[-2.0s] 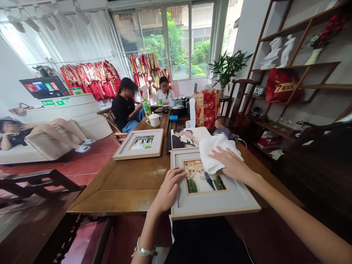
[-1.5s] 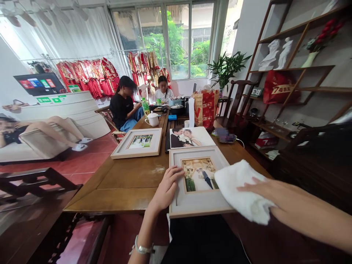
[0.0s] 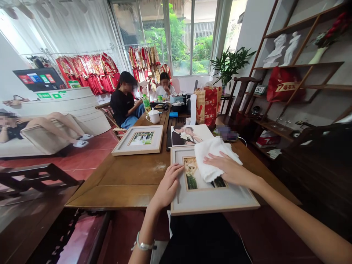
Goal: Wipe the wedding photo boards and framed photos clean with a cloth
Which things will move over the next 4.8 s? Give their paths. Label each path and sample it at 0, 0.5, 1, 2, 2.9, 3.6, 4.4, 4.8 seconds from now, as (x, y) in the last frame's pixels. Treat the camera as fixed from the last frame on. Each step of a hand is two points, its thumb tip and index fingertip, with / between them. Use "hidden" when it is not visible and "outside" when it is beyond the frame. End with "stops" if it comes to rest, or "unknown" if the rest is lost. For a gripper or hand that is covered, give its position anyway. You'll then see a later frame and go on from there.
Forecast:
white cleaning cloth: (216, 158) (239, 184) (213, 154) (210, 149) (204, 195) (187, 153) (223, 145) (225, 166)
right hand: (227, 174)/(203, 163) (262, 198)/(229, 186) (220, 171)/(199, 158) (215, 164)/(199, 151) (223, 219)/(188, 198) (190, 160)/(176, 154) (228, 155)/(217, 142) (234, 181)/(212, 167)

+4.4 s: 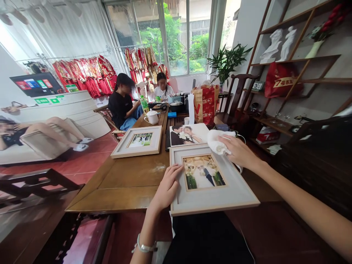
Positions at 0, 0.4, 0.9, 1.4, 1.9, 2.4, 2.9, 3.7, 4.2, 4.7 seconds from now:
white cleaning cloth: (222, 144) (224, 165) (221, 152) (226, 174) (229, 152) (226, 171) (221, 149) (235, 171) (216, 162) (233, 178)
right hand: (227, 153)/(215, 141) (233, 179)/(211, 166) (228, 163)/(218, 151) (246, 191)/(214, 174) (239, 164)/(222, 151) (240, 189)/(209, 175) (230, 163)/(215, 149) (253, 184)/(230, 170) (227, 180)/(201, 167) (247, 185)/(222, 174)

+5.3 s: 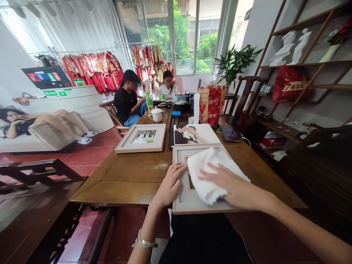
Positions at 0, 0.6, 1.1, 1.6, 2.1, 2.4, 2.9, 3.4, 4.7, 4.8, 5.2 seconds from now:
white cleaning cloth: (213, 175) (221, 150) (223, 202) (219, 155) (207, 185) (212, 192) (206, 199) (218, 156) (223, 155) (222, 160) (233, 179)
right hand: (231, 194)/(200, 178) (229, 165)/(211, 151) (251, 222)/(204, 202) (233, 171)/(209, 159) (217, 208)/(190, 185) (229, 213)/(205, 200) (212, 223)/(188, 204) (221, 168)/(206, 158) (233, 171)/(213, 161) (234, 177)/(213, 166) (258, 196)/(228, 182)

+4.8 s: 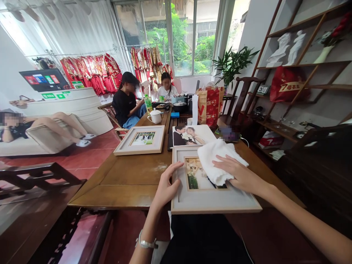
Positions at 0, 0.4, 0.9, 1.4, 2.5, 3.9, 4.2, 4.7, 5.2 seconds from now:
white cleaning cloth: (220, 161) (232, 180) (224, 151) (238, 184) (235, 167) (221, 155) (236, 192) (225, 151) (219, 195)
right hand: (232, 178)/(211, 167) (256, 196)/(227, 183) (228, 164)/(211, 154) (261, 200)/(230, 182) (248, 180)/(229, 167) (225, 170)/(206, 157) (259, 212)/(220, 192) (230, 167)/(212, 150) (240, 219)/(199, 192)

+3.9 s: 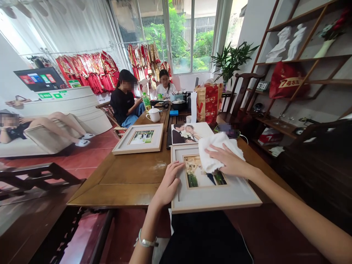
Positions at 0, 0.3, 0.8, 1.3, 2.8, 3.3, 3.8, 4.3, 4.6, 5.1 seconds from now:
white cleaning cloth: (220, 153) (236, 189) (224, 149) (218, 193) (217, 195) (220, 148) (203, 191) (226, 162) (193, 156) (215, 150)
right hand: (224, 167)/(205, 155) (258, 209)/(219, 189) (230, 165)/(212, 147) (240, 216)/(198, 190) (237, 213)/(203, 194) (222, 163)/(205, 148) (203, 216)/(182, 185) (234, 180)/(212, 163) (197, 165)/(181, 155) (218, 162)/(204, 155)

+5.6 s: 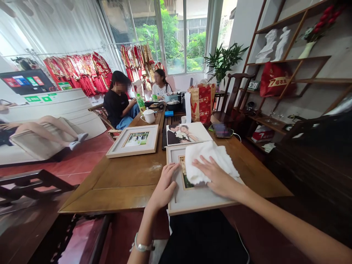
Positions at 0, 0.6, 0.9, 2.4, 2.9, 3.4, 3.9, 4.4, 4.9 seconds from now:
white cleaning cloth: (210, 163) (218, 153) (214, 150) (228, 171) (202, 204) (217, 157) (181, 151) (219, 147) (198, 190)
left hand: (173, 183)/(182, 166) (173, 183)/(182, 166) (172, 184)/(182, 166) (173, 184)/(181, 166) (174, 175)/(179, 163) (173, 181)/(181, 164) (174, 180)/(181, 165) (173, 180)/(181, 165) (175, 173)/(178, 161)
right hand: (213, 183)/(192, 165) (223, 170)/(208, 156) (215, 166)/(201, 152) (229, 188)/(210, 174) (214, 229)/(178, 205) (219, 174)/(203, 160) (179, 159)/(168, 155) (218, 159)/(206, 152) (203, 209)/(183, 199)

